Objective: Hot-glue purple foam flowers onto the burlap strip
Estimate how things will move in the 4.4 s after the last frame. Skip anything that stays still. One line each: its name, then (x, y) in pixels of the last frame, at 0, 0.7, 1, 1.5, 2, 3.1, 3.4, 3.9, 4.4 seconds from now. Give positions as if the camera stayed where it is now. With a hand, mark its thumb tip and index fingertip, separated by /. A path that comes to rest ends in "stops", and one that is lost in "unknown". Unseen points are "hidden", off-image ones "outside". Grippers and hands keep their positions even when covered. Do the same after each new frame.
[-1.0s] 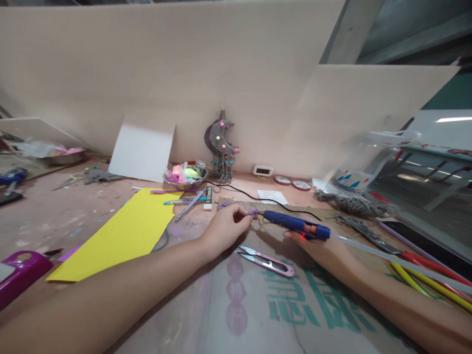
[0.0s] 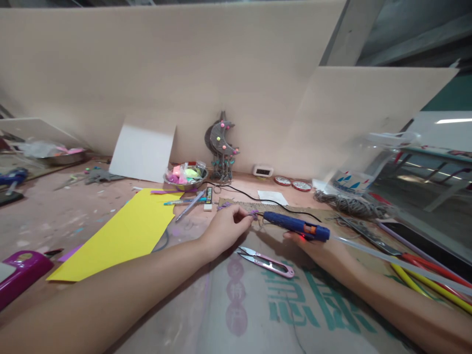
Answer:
blue hot glue gun: (297, 226) (312, 182) (289, 184) stops
purple foam flower: (254, 213) (254, 213) (254, 213) (254, 215) (257, 213) (262, 221) stops
left hand: (253, 217)/(250, 222) (252, 215)/(248, 220) (252, 215)/(249, 221) (251, 216)/(249, 221) (254, 216)/(251, 220) (257, 223)/(256, 226) (259, 224)/(259, 219) (257, 221)/(259, 224) (257, 219)/(260, 223)
right hand: (285, 232)/(292, 235) (303, 190)/(297, 195) (284, 189)/(289, 195) (293, 205)/(296, 195) (257, 226)/(263, 215) (265, 215)/(262, 221) (262, 215)/(259, 221) (263, 217)/(258, 221) (264, 218)/(257, 216)

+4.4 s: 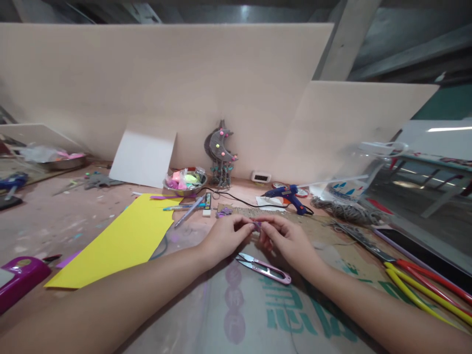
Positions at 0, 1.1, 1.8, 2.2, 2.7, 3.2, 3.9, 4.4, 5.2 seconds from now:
left hand: (254, 225)/(257, 230) (254, 227)/(256, 234) (243, 212)/(240, 227) (255, 225)/(257, 227) (257, 228)/(256, 232) (256, 223)/(257, 229) (248, 214)/(253, 225) (258, 227)/(256, 231) (257, 228)/(257, 230)
right hand: (261, 224)/(255, 222) (259, 225)/(259, 228) (260, 225)/(261, 229) (260, 224)/(262, 227) (261, 225)/(259, 228) (259, 227)/(258, 231) (260, 225)/(258, 231) (267, 218)/(263, 217) (262, 225)/(259, 227)

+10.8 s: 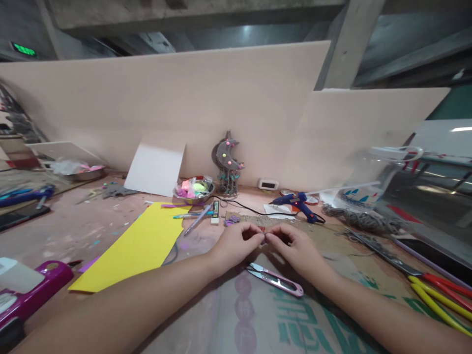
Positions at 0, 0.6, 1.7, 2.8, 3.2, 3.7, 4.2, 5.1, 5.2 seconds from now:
left hand: (264, 236)/(264, 239) (261, 230)/(264, 239) (263, 234)/(265, 239) (264, 236)/(263, 238) (263, 236)/(262, 237) (264, 235)/(262, 236) (262, 235)/(260, 237) (253, 221)/(261, 227) (247, 217)/(254, 225)

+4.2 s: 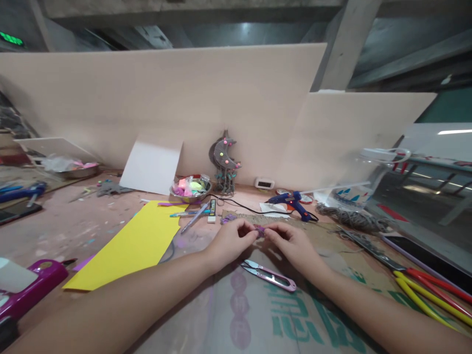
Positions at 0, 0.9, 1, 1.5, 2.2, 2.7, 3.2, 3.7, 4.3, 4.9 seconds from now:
purple foam flower: (260, 231) (259, 234) (259, 234) (259, 234) (259, 230) (257, 226) (254, 222) (252, 218) (249, 216) (252, 219)
thin twine string: hidden hidden hidden hidden (278, 232) (283, 225) (259, 245) (278, 249) (273, 264) (280, 251)
left hand: (258, 233)/(256, 235) (249, 219)/(256, 226) (243, 215)/(250, 223) (247, 220)/(250, 233) (258, 232)/(255, 235) (254, 228)/(253, 230) (254, 222)/(251, 226) (251, 217)/(248, 222) (248, 216)/(246, 220) (250, 219)/(247, 223)
right hand: (266, 230)/(261, 233) (263, 233)/(260, 237) (263, 232)/(260, 237) (264, 232)/(261, 236) (289, 207)/(294, 216) (299, 206)/(301, 216) (266, 252)/(265, 261) unknown

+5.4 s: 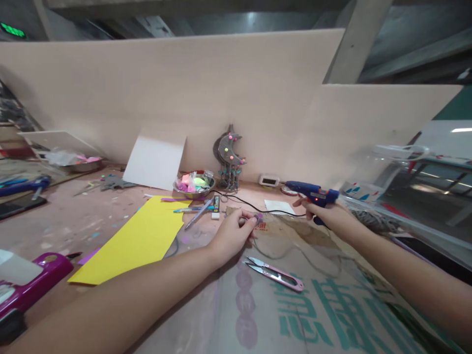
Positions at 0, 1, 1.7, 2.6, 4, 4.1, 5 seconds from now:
blue hot glue gun: (311, 193) (305, 238) (304, 238) (304, 238) (304, 236) (304, 237) hidden
thin twine string: (289, 253) (278, 256) (276, 257) (274, 258) (273, 256) (273, 256) (292, 250)
right hand: (301, 201)/(296, 205) (290, 242)/(297, 246) stops

